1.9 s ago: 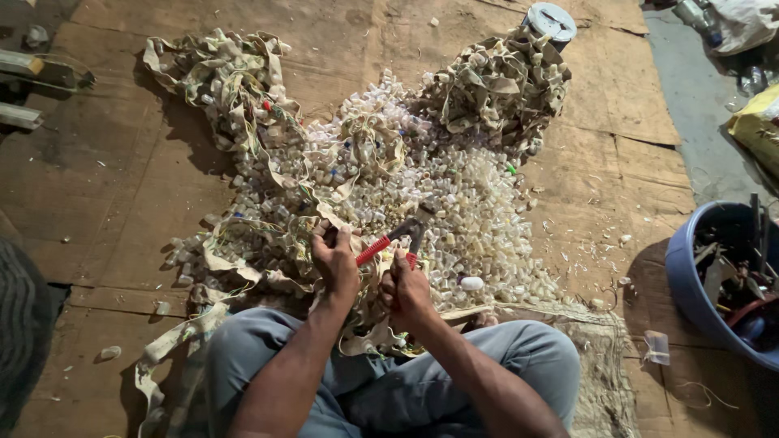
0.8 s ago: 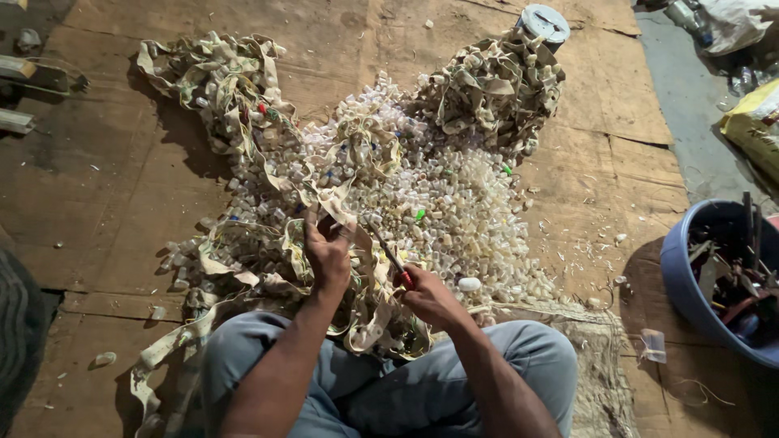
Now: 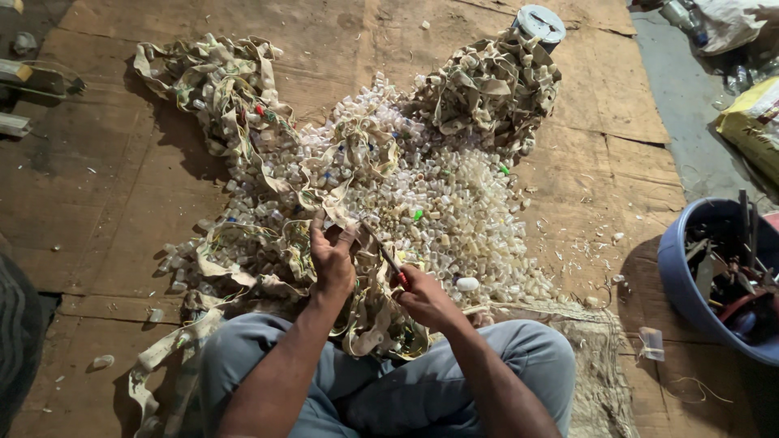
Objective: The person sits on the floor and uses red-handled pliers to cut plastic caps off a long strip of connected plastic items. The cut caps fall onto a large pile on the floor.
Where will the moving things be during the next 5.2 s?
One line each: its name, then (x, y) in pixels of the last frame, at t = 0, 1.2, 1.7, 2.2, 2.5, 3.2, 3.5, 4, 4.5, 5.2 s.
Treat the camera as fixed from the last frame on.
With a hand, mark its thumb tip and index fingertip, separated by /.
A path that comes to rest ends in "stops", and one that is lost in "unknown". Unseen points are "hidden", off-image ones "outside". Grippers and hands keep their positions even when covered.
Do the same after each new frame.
red-handled pliers: (388, 259) (384, 257) (397, 252) (408, 254) (408, 268) (408, 268) (404, 261) (406, 248) (398, 244) (398, 254)
long beige strip with plastic caps: (341, 217) (340, 218) (337, 224) (354, 227) (383, 244) (372, 241) (356, 233) (349, 231) (342, 229) (327, 226)
left hand: (352, 228)/(324, 209) (349, 226)/(325, 207) (338, 235)/(334, 213) (359, 242)/(356, 212) (379, 264)/(381, 232) (376, 245)/(360, 242) (365, 236)/(354, 236) (357, 233)/(346, 233) (347, 230)/(340, 229) (340, 226)/(315, 217)
right hand: (401, 295)/(398, 285) (397, 273)/(389, 281) (389, 267)/(396, 276) (406, 267)/(412, 272) (408, 240)/(408, 230) (409, 237)/(403, 248) (401, 265)/(418, 268) (403, 265)/(405, 273) (393, 260)/(381, 272) (406, 297)/(400, 281)

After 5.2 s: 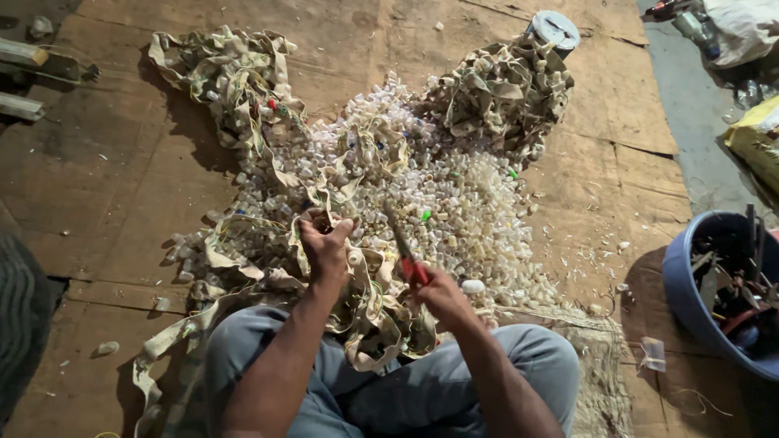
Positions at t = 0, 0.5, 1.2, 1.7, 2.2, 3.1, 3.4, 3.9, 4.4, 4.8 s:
red-handled pliers: (405, 252) (393, 262) (391, 260) (386, 256) (416, 248) (430, 258) (431, 288) (429, 271) (428, 257) (428, 253)
long beige strip with plastic caps: (336, 221) (339, 221) (343, 220) (342, 221) (310, 213) (364, 233) (392, 248) (382, 247) (371, 237) (369, 236)
left hand: (348, 222)/(324, 212) (350, 222)/(326, 214) (355, 225)/(333, 216) (351, 225)/(327, 221) (318, 215)/(298, 205) (365, 233)/(369, 244) (393, 261)/(393, 263) (381, 244)/(373, 239) (373, 239)/(363, 232) (371, 237)/(361, 229)
right hand: (411, 296)/(406, 279) (409, 304)/(395, 286) (399, 293)/(403, 276) (387, 280)/(396, 293) (409, 277)/(407, 282) (427, 266)/(436, 268) (417, 236)/(411, 225) (403, 244)/(395, 246) (421, 266)/(437, 261) (427, 249)/(428, 261)

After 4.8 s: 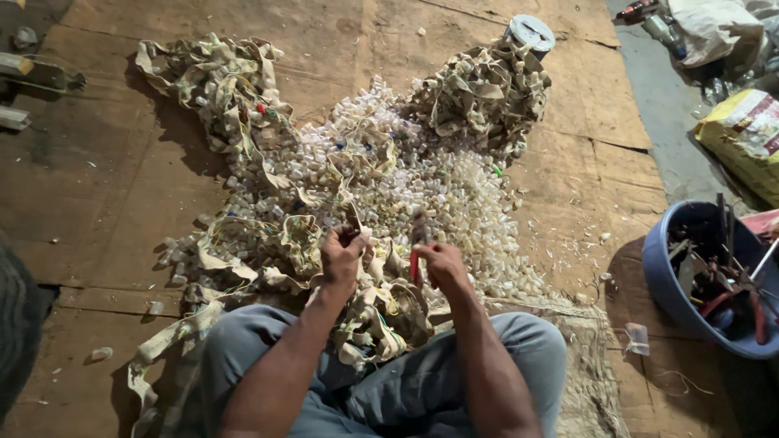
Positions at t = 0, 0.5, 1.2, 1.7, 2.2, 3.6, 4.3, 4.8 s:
red-handled pliers: (420, 247) (405, 238) (438, 220) (388, 258) (389, 255) (383, 258) (405, 259) (390, 252)
long beige strip with plastic caps: (362, 232) (347, 226) (342, 218) (342, 218) (349, 220) (341, 213) (310, 205) (331, 223)
left hand: (364, 233)/(354, 226) (353, 229)/(344, 226) (346, 221)/(331, 216) (343, 219)/(339, 212) (350, 222)/(350, 217) (332, 209)/(332, 204) (317, 211)/(308, 208) (338, 226)/(331, 221)
right hand: (419, 243)/(420, 256) (399, 248)/(391, 255) (422, 254)/(424, 223) (400, 288)/(402, 280) (401, 286)/(400, 277) (387, 288)/(385, 290) (395, 278)/(399, 288) (386, 269)/(389, 273)

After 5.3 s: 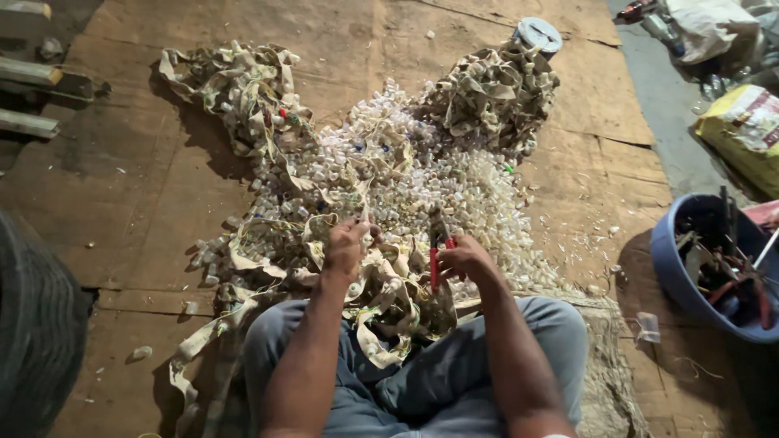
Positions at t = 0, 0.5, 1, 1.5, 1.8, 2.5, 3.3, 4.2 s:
red-handled pliers: (441, 243) (441, 257) (441, 271) (441, 271) (435, 263) (428, 223) (440, 225) (413, 248)
long beige strip with plastic caps: (363, 230) (385, 242) (377, 231) (385, 234) (376, 228) (369, 224) (363, 219) (379, 200)
left hand: (366, 225)/(373, 222) (379, 238)/(388, 239) (383, 229)/(376, 219) (384, 230)/(382, 219) (375, 223)/(374, 215) (373, 228)/(370, 217) (363, 220)/(361, 205) (377, 211)/(371, 194)
right hand: (439, 256)/(442, 255) (402, 214)/(395, 217) (393, 234)/(380, 223) (417, 234)/(416, 212) (428, 270)/(443, 269) (432, 230)/(419, 242) (430, 247)/(425, 235) (417, 284)/(409, 276)

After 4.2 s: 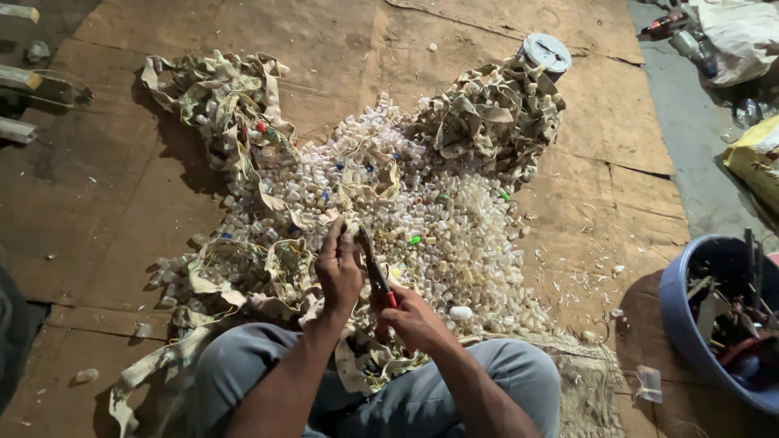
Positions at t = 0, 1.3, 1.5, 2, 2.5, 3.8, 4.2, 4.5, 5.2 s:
red-handled pliers: (376, 280) (384, 283) (402, 265) (414, 266) (417, 300) (413, 268) (457, 235) (404, 254) (429, 240)
long beige strip with plastic caps: (349, 225) (337, 234) (326, 247) (344, 238) (377, 257) (349, 239) (353, 233) (342, 233) (331, 221)
left hand: (346, 237)/(341, 218) (328, 239)/(329, 223) (328, 233)/(335, 233) (342, 241)/(337, 238) (359, 251)/(365, 257) (355, 246)/(343, 234) (360, 245)/(347, 235) (345, 244)/(336, 236) (336, 229)/(321, 221)
right hand: (381, 316)/(375, 306) (377, 288)/(378, 302) (391, 279)/(392, 288) (407, 272)/(412, 281) (392, 259)/(388, 250) (404, 283)/(415, 295) (435, 247)/(420, 254) (407, 262)/(392, 274) (407, 282)/(407, 274)

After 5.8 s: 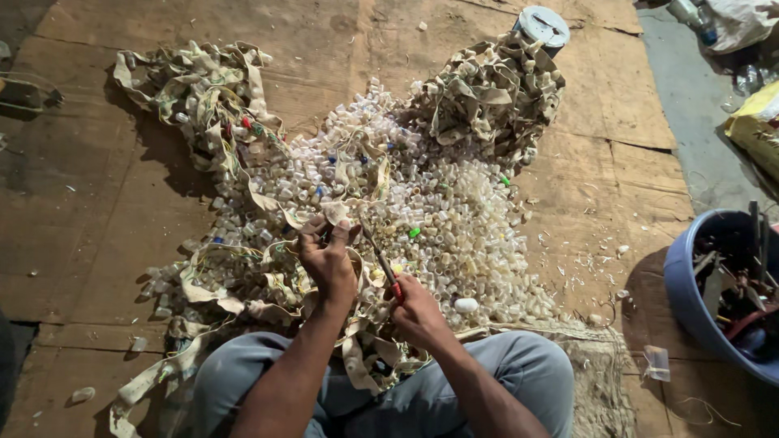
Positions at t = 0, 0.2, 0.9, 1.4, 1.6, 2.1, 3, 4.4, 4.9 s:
red-handled pliers: (385, 268) (384, 267) (382, 265) (389, 256) (394, 262) (404, 264) (413, 299) (435, 242) (424, 240)
long beige strip with plastic caps: (336, 214) (337, 214) (341, 216) (324, 220) (331, 222) (332, 241) (382, 246) (357, 234) (353, 235)
left hand: (343, 223)/(328, 218) (346, 223)/(329, 217) (346, 224)/(329, 218) (325, 220)/(312, 218) (329, 228)/(321, 213) (319, 248)/(329, 230) (374, 264)/(381, 237) (355, 240)/(354, 222) (354, 239)/(351, 222)
right hand: (404, 307)/(391, 294) (406, 306)/(391, 294) (385, 291)/(388, 280) (380, 284)/(387, 296) (387, 279)/(392, 287) (397, 273)/(400, 282) (393, 263)/(388, 255) (427, 280)/(428, 272) (415, 286)/(407, 273)

